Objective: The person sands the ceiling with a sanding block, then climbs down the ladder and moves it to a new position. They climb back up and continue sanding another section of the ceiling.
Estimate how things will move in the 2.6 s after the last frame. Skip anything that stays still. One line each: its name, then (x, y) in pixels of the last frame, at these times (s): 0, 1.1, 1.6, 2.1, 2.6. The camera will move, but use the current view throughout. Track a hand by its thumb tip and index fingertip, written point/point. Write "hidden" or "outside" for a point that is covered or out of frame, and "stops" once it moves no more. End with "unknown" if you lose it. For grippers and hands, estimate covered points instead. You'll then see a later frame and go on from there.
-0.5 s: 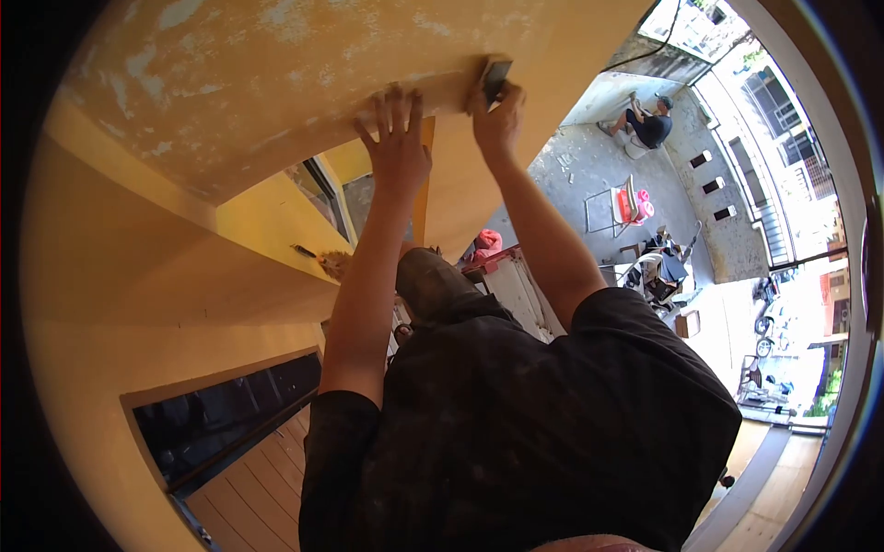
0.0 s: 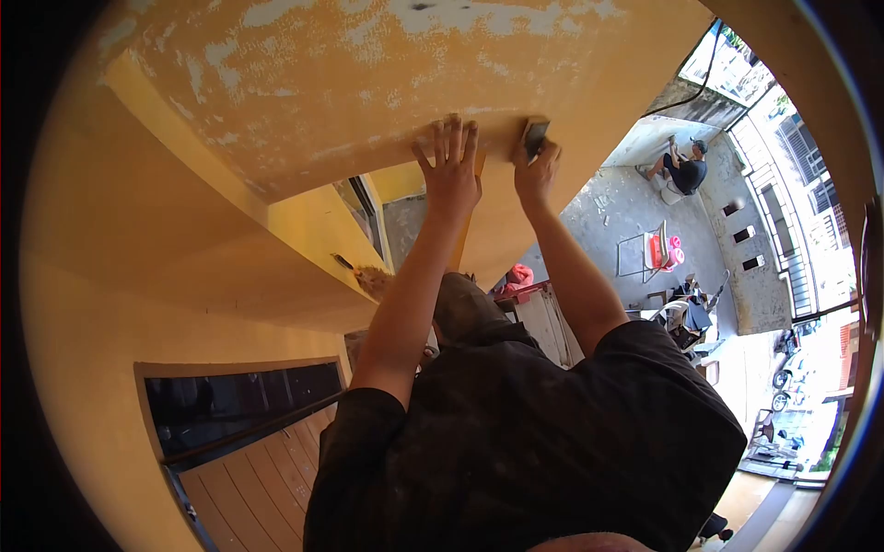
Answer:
dark sanding block: (535, 137) (517, 255) stops
left hand: (466, 172)/(474, 125) (445, 290)/(442, 276) (443, 304)/(441, 292) (454, 308)/(452, 295) (455, 258)/(456, 240)
right hand: (520, 143)/(544, 135) (508, 267)/(523, 254) stops

